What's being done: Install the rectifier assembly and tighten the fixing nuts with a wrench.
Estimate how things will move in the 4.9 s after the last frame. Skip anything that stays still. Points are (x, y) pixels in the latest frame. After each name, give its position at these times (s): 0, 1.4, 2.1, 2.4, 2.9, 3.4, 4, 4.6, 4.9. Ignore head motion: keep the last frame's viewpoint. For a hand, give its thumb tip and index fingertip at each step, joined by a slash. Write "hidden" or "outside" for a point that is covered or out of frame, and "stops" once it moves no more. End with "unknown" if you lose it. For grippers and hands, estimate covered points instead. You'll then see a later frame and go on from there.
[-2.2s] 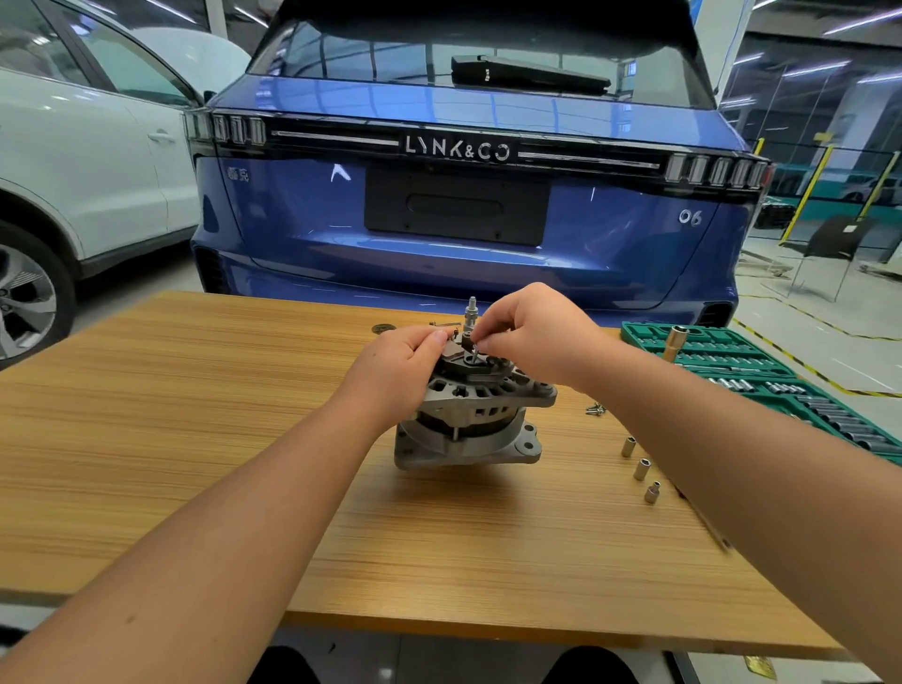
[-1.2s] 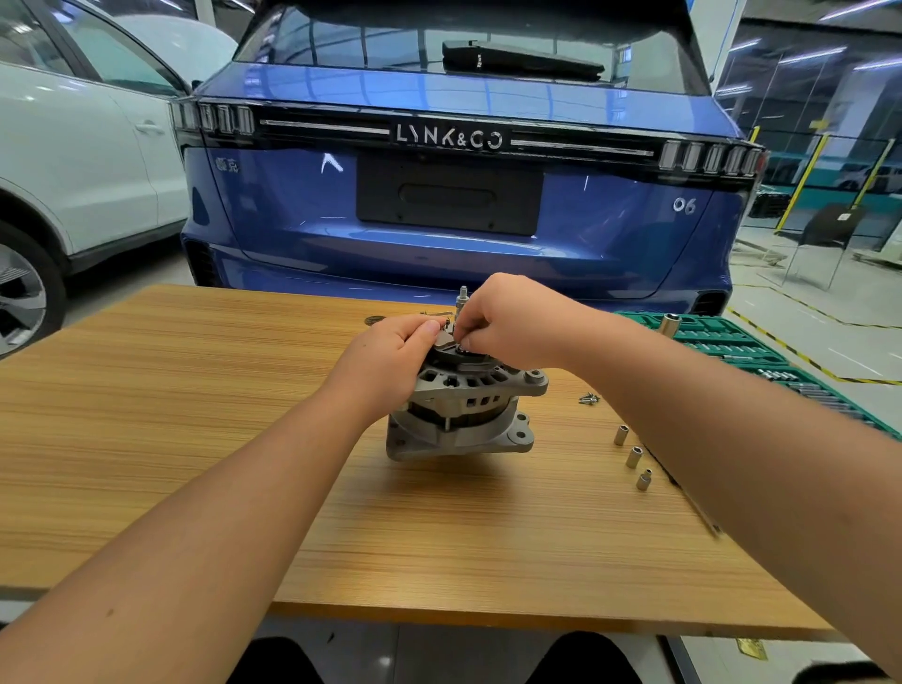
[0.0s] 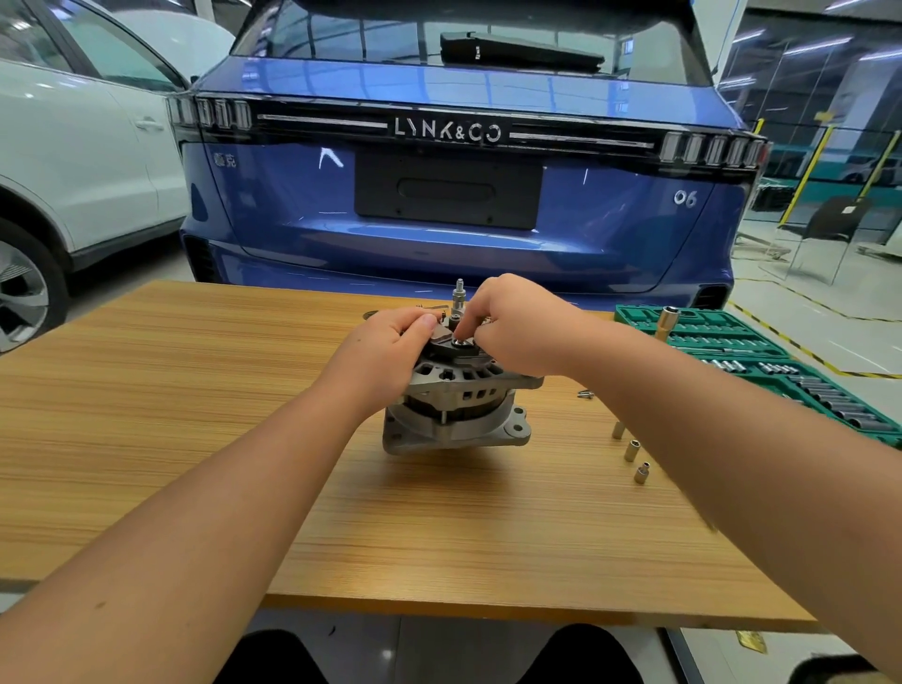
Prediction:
small silver screw: hidden (586, 390) (527, 311) (483, 293) (439, 328) (439, 332) (432, 337) stops
left hand: (429, 312)/(444, 311) (426, 311)/(446, 309) (406, 309)/(411, 302) (402, 329)/(404, 299) (435, 349)/(416, 323) (419, 345)/(416, 321) (411, 343)/(414, 320) stops
right hand: (480, 323)/(446, 331) (590, 394)/(589, 395) (534, 310)/(526, 293) (490, 295)/(483, 281) (443, 317)/(435, 310) (444, 319)/(435, 315) (443, 323)/(426, 329) (439, 323)/(420, 324) (453, 325)/(429, 335)

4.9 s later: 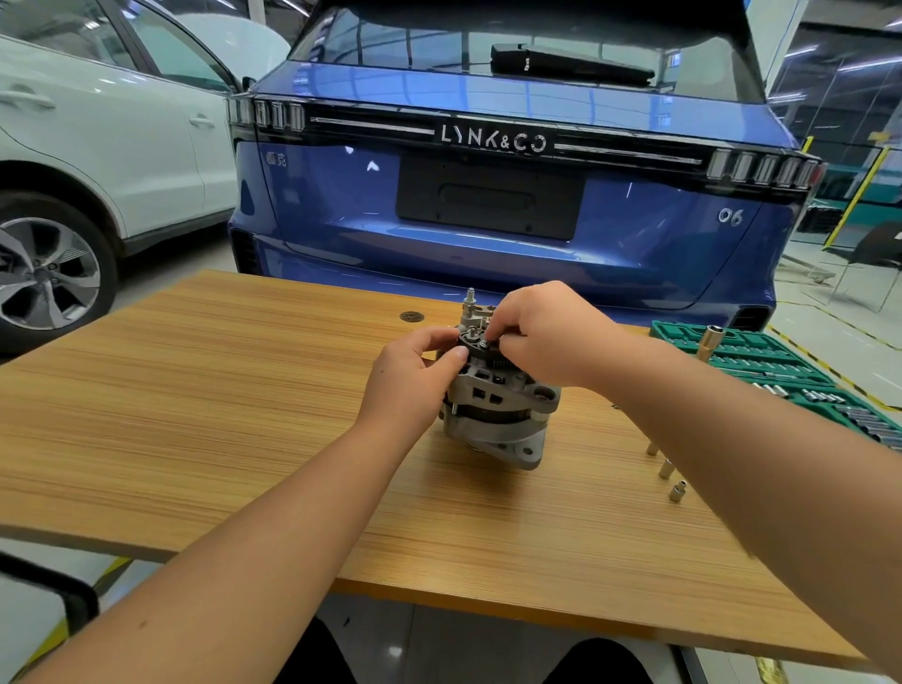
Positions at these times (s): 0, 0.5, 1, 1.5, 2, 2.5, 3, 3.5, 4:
silver alternator: (496, 402) (498, 401) (503, 384) (504, 383) (508, 381) (511, 378) (509, 378) stops
small silver screw: hidden hidden (624, 403) (624, 403) (614, 404) (594, 334) (515, 314) (496, 332) hidden
left hand: (457, 345)/(460, 325) (459, 345)/(465, 326) (456, 344)/(450, 330) (458, 354)/(466, 325) (466, 355)/(464, 337) (499, 388)/(471, 359) (506, 396)/(491, 379) stops
right hand: (502, 331)/(476, 339) (499, 334)/(475, 342) (638, 371)/(626, 377) (641, 400)/(636, 397) (619, 402)/(618, 398) (593, 328)/(593, 322) (514, 306)/(509, 309) (499, 319)/(491, 321) (502, 320)/(495, 317)

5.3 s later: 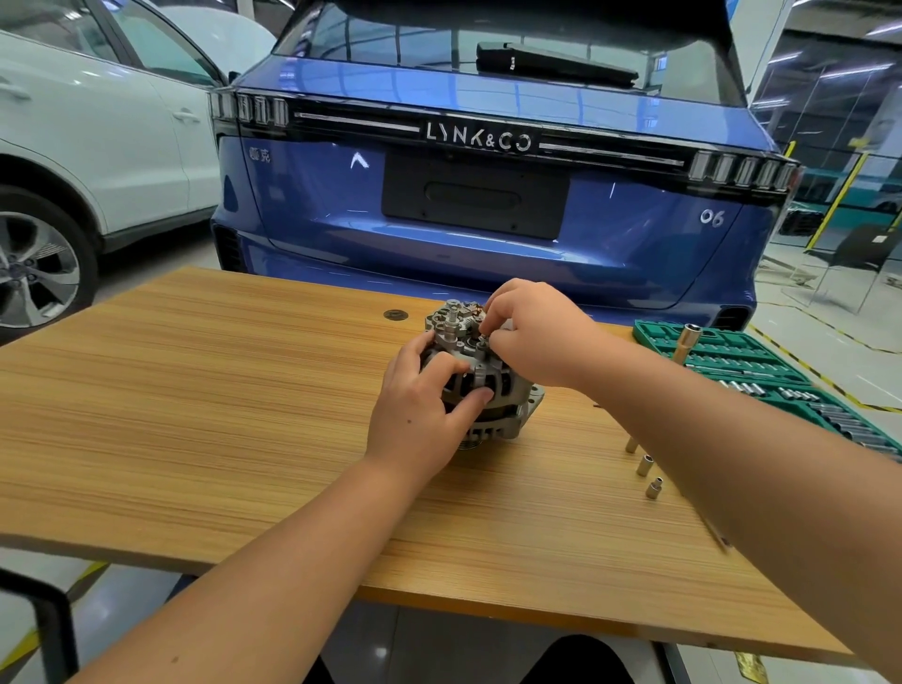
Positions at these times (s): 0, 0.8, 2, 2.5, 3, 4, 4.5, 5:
small silver screw: (605, 404) (605, 404) (576, 368) (561, 303) (470, 303) (481, 322) (476, 323) (471, 323)
left hand: (482, 391)/(467, 371) (485, 394)/(466, 372) (493, 399)/(470, 375) (480, 391)/(468, 368) (464, 355)/(429, 331) (464, 330)/(438, 303) stops
right hand: (491, 327)/(473, 333) (563, 296)/(544, 293) (584, 369)/(572, 363) (557, 296)/(556, 286) (480, 295)/(465, 294) (484, 322)/(487, 312) (476, 320)/(479, 310) (479, 320)/(496, 311)

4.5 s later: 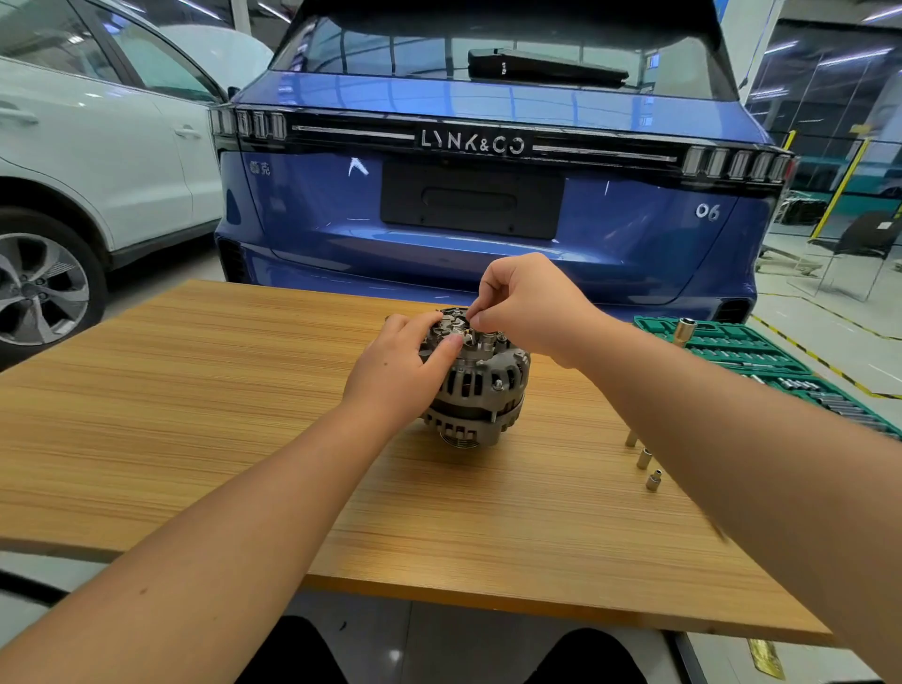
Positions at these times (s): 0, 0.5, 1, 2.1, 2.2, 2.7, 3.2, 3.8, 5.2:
left hand: (452, 331)/(436, 308) (454, 332)/(436, 308) (453, 332)/(436, 308) (455, 333)/(436, 309) (454, 333)/(436, 309) (455, 333)/(437, 309) (457, 331)/(437, 309) (456, 331)/(437, 307) (628, 449)/(616, 435)
right hand: (471, 321)/(473, 312) (474, 322)/(490, 312) (477, 325)/(491, 310) (479, 329)/(464, 333) (483, 333)/(464, 339) (484, 333)/(465, 339) (483, 312)/(459, 319) (487, 330)/(463, 336) (666, 417)/(664, 419)

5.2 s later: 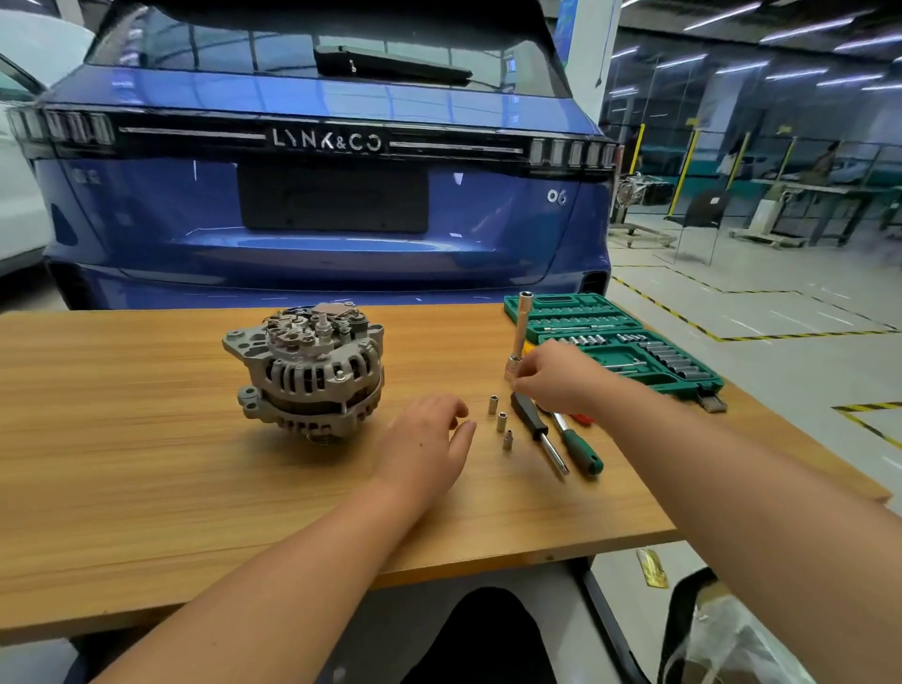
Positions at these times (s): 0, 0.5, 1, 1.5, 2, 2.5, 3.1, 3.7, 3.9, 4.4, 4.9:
small chrome socket: (507, 440) (513, 440) (445, 416) (413, 423) (409, 427) (422, 439) hidden hidden hidden hidden hidden
black-handled socket driver: (537, 429) (529, 421) (503, 344) (411, 348) (404, 355) (420, 361) (438, 416) (430, 416) (434, 425) (398, 427) (390, 435)
green-handled ratchet wrench: (572, 441) hidden hidden hidden hidden hidden (570, 442) (565, 423) (547, 379) (480, 374) (457, 372)
left hand: (474, 414)/(467, 404) (525, 439)/(521, 426) (446, 413)/(453, 414) (412, 420)/(428, 421) (410, 421)/(423, 424) (429, 418)/(444, 425) (460, 402)/(460, 435) (456, 401)/(454, 449) (459, 407)/(450, 458) (412, 409)/(416, 468) (388, 406)/(413, 457)
right hand: (510, 381)/(512, 383) (523, 421)/(529, 418) (487, 329)/(492, 311) (397, 336)/(406, 311) (387, 353)/(392, 323) (399, 357)/(404, 329) (533, 400)/(548, 406) (543, 408)/(546, 382) (489, 349)/(477, 325) (437, 359)/(408, 346) (431, 375)/(393, 354)

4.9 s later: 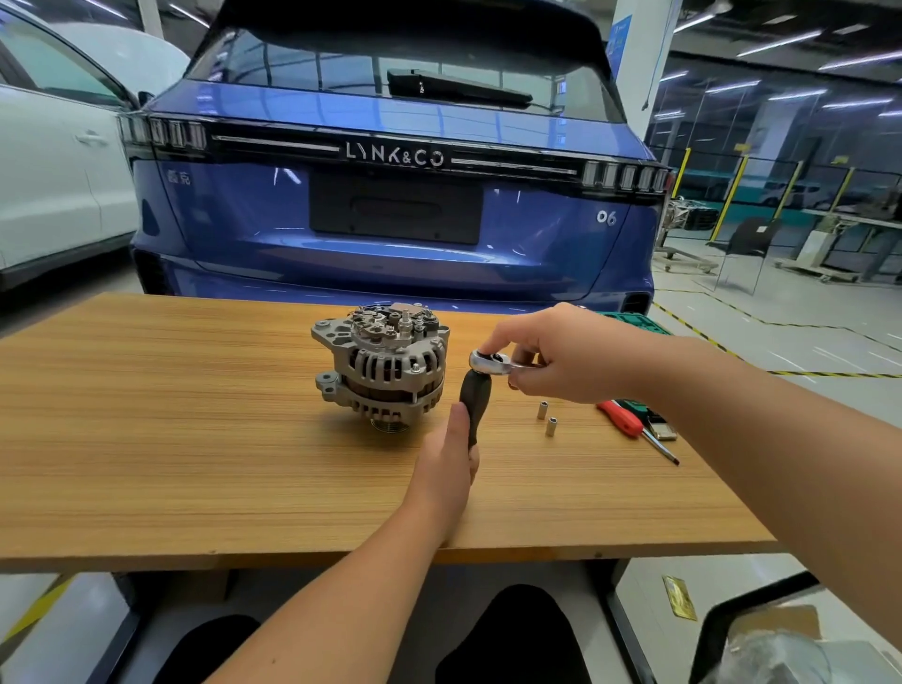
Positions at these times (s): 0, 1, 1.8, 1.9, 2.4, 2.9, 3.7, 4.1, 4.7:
small chrome socket: hidden hidden hidden hidden (422, 427) (409, 381) (405, 311) stops
black-handled socket driver: (471, 420) (465, 423) (453, 429) (451, 427) (440, 360) (417, 295) (416, 238) (405, 237) (405, 246)
green-handled ratchet wrench: (536, 369) (522, 373) (537, 390) (527, 393) (547, 316) (472, 179) (487, 150) (484, 152) (416, 156)
left hand: (464, 396)/(477, 447) (449, 394)/(471, 445) (438, 395)/(459, 453) (435, 393)/(458, 453) (430, 329)/(450, 404) (383, 363)/(353, 309) (396, 369)/(350, 326) (395, 369)/(350, 328) (421, 294)/(421, 314)
right hand: (506, 372)/(472, 351) (470, 347)/(465, 353) (475, 348)/(459, 359) (486, 373)/(466, 362) (430, 255)/(418, 285) (425, 141)/(399, 206) (442, 110)/(417, 157) (412, 108)/(389, 157) (379, 154)/(384, 157)

